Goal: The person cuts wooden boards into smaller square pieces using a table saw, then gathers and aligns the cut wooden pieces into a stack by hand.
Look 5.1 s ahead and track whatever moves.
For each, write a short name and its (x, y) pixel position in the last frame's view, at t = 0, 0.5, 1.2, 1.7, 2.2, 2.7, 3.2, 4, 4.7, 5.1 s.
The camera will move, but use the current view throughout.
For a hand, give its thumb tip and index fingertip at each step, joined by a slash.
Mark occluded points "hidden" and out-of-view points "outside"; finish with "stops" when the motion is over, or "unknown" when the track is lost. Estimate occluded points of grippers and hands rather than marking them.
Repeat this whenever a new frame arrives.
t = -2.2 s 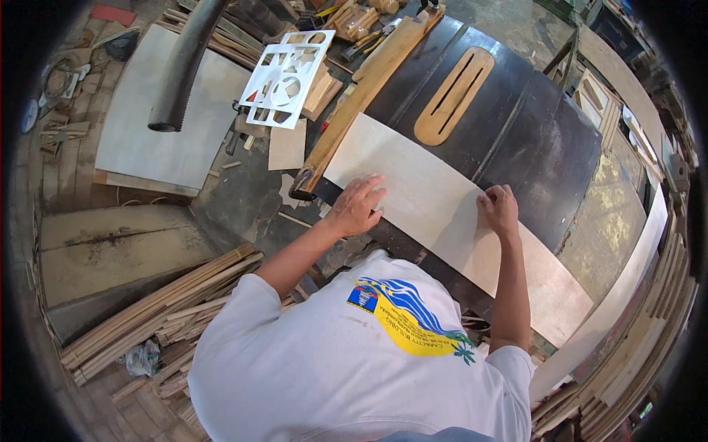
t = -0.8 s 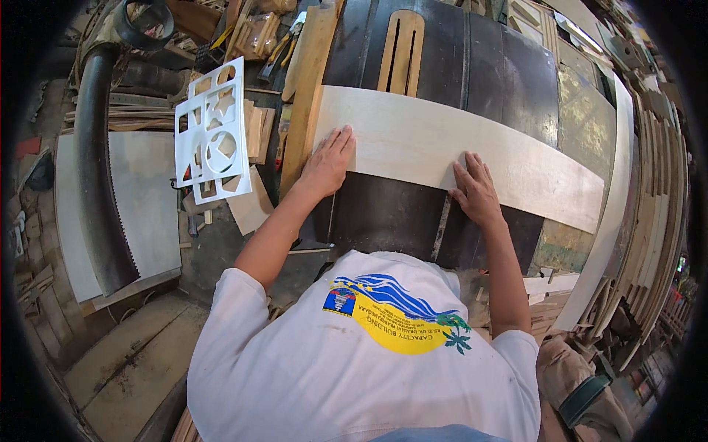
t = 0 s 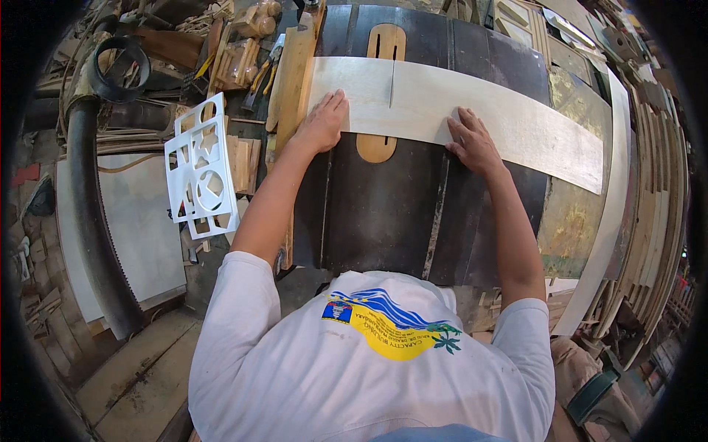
long pale plywood board: (465, 108) (466, 87) (515, 177) (522, 180) (517, 169) (509, 162) (452, 183) (429, 176) (439, 150) (444, 120)
square plywood piece: hidden (355, 71) (405, 98) (569, 254) (585, 262) (586, 272) stops
left hand: (333, 126)/(344, 99) (336, 102)/(348, 76) (345, 141)/(357, 109) (426, 236)/(436, 222) (394, 204)/(382, 191) (398, 193)/(395, 186) (317, 215)/(316, 207) (328, 203)/(333, 183) (330, 171)/(335, 148) (332, 138)/(339, 115)
right hand: (452, 145)/(451, 119) (455, 120)/(453, 95) (456, 212)/(467, 184) (566, 279)/(568, 280) (592, 258)/(593, 263) (555, 199)/(564, 196) (546, 216)/(543, 220) (444, 227)/(444, 200) (446, 194)/(444, 168) (450, 161)/(447, 135)

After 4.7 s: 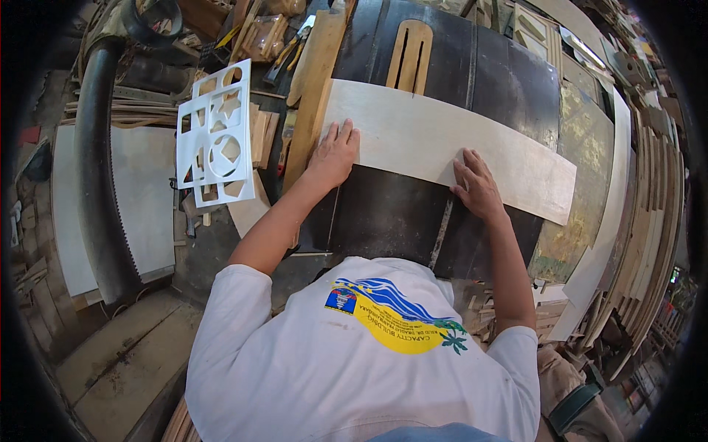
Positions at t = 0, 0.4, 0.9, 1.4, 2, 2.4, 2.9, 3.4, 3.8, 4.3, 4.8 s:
long pale plywood board: (454, 144) (460, 116) (471, 87) (508, 129) (516, 170) (509, 173) (470, 180) (427, 166) (422, 170) (431, 147) (439, 109)
square plywood piece: hidden hidden (380, 62) (387, 34) (542, 227) (572, 250) (597, 273) stops
left hand: (345, 153)/(353, 131) (350, 121)/(359, 99) (356, 87)/(368, 68) (344, 68)/(346, 45) (459, 240)/(480, 228) (407, 185)/(404, 172) (370, 196)/(358, 185) (345, 195)/(351, 174) (342, 190)/(352, 168) (345, 160)/(356, 140) (351, 119)/(363, 99)
right hand: (457, 187)/(458, 161) (463, 156)/(462, 131) (468, 120)/(467, 98) (472, 153)/(475, 128) (550, 257)/(551, 254) (568, 231)/(571, 234) (539, 223)/(553, 219) (507, 227)/(522, 215) (448, 225)/(457, 201) (447, 192)/(452, 166) (453, 150)/(458, 127)

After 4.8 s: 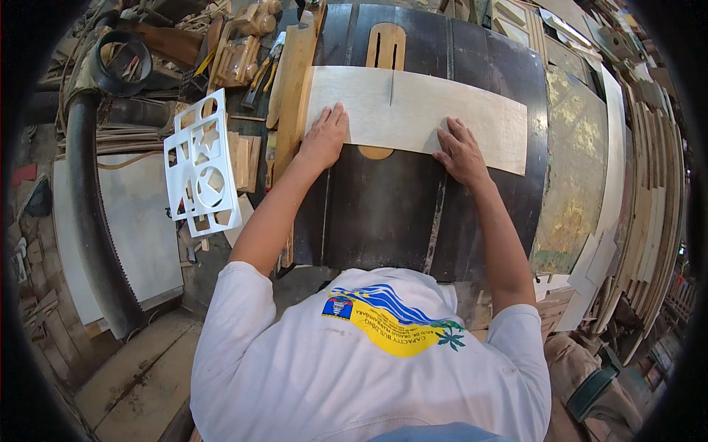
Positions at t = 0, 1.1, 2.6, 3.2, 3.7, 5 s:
long pale plywood board: (420, 113) (496, 161) (468, 163) stops
square plywood piece: hidden (399, 123) (581, 250) stops
left hand: (332, 135)/(343, 113) (368, 143)/(383, 119) (354, 280)/(347, 272) (339, 350)/(347, 344) (346, 338)/(353, 334) (340, 332)/(343, 335)
right hand: (439, 154)/(441, 129) (472, 205)/(468, 184) outside outside outside outside

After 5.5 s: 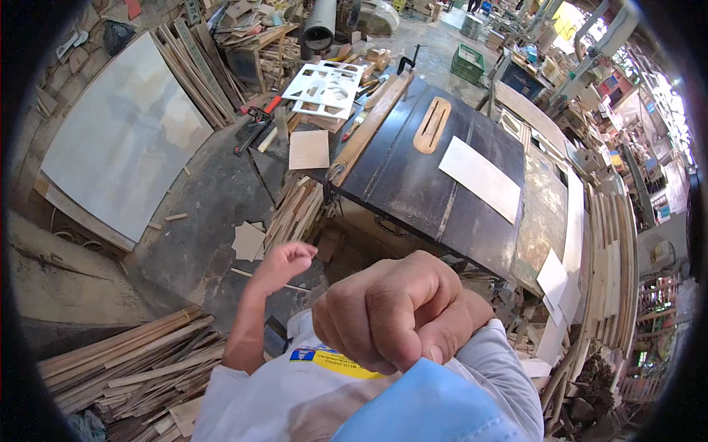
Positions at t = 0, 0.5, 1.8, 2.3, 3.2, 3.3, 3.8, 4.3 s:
long pale plywood board: (482, 178) (482, 178) (482, 178) (482, 178) (462, 178) (444, 176) (421, 153) (420, 155)
left hand: (308, 262)/(310, 260) (389, 309)/(407, 278) (593, 238)/(600, 257) (599, 164)/(608, 191) (410, 183)/(402, 182) (390, 177)/(382, 178) (379, 167)/(386, 159) (383, 170)/(389, 159)
right hand: (458, 369)/(414, 370) (465, 430)/(422, 429) (482, 322)/(483, 301) (537, 228)/(536, 225) (484, 231)/(495, 220) (471, 229)/(482, 215) (447, 214)/(457, 201) (447, 211)/(457, 197)

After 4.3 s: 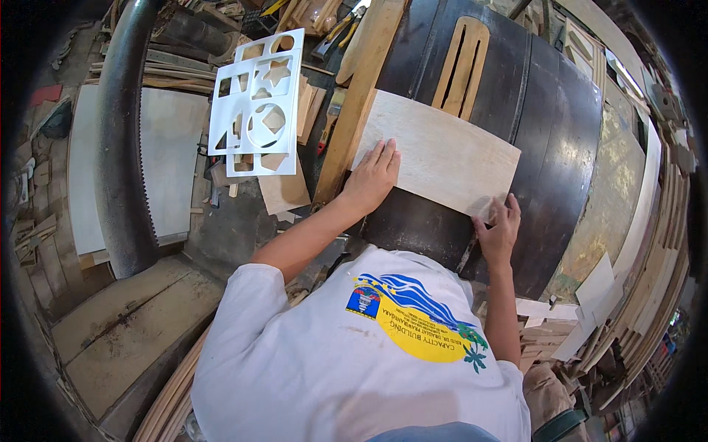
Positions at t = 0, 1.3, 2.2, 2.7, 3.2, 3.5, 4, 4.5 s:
long pale plywood board: (437, 154) (461, 192) (437, 160) (436, 160) (440, 147) (444, 132) (452, 107) (493, 88)
left hand: (387, 173)/(394, 153) (379, 172)/(386, 181) (374, 184)/(378, 166) (378, 180)/(390, 159) (383, 164)/(396, 143) (388, 146)/(398, 126) (394, 120)/(408, 98) (405, 88)/(419, 63)
right hand: (479, 218)/(494, 200) (537, 236)/(533, 228) (500, 202)/(510, 195) (473, 222)/(486, 199) (468, 205)/(480, 186) (472, 189)/(484, 169) (482, 160)/(493, 142) (492, 123)/(500, 108)

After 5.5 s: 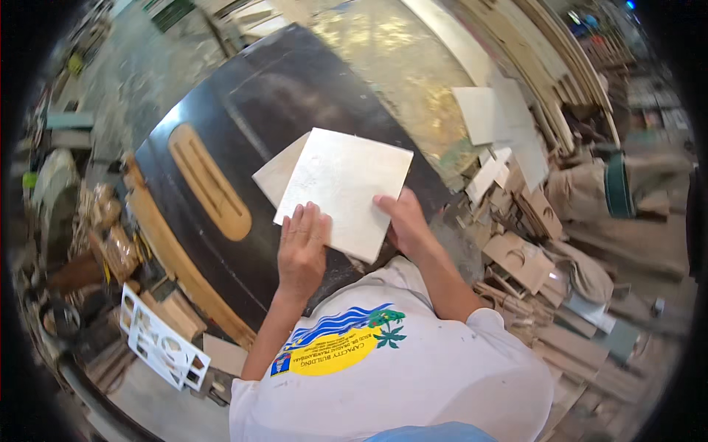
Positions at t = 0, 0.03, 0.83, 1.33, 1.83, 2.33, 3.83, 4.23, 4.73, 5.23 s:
long pale plywood board: (281, 175) (281, 175) (281, 175) (281, 175) (281, 175) (281, 175) (363, 213) (433, 237) (510, 226) hidden
square plywood piece: (507, 103) (507, 103) (507, 103) (524, 110) (533, 108) hidden hidden hidden hidden hidden
square plywood piece: (478, 114) (478, 114) (496, 116) (497, 105) (511, 111) (500, 120) (425, 166) (425, 166) (414, 162) (399, 173)
square plywood piece: (345, 191) (362, 181) (534, 128) (534, 128) (534, 128) (498, 130) hidden hidden hidden hidden
left hand: (316, 238)/(318, 216) (330, 239)/(332, 217) (433, 172)/(427, 164) (453, 136)/(446, 133) (469, 135)/(465, 137) (479, 128)/(466, 125) (348, 258)/(350, 252) (400, 259)/(395, 249) (396, 185)/(356, 168) (381, 198)/(348, 185)
right hand: (378, 196)/(373, 183) (396, 186)/(392, 176) (490, 134)/(506, 126) (516, 117)/(520, 118) (523, 119)/(539, 122) (513, 128)/(519, 122) (434, 236)/(429, 219) (461, 253)/(456, 251) (510, 237)/(509, 237) (484, 228)/(480, 228)

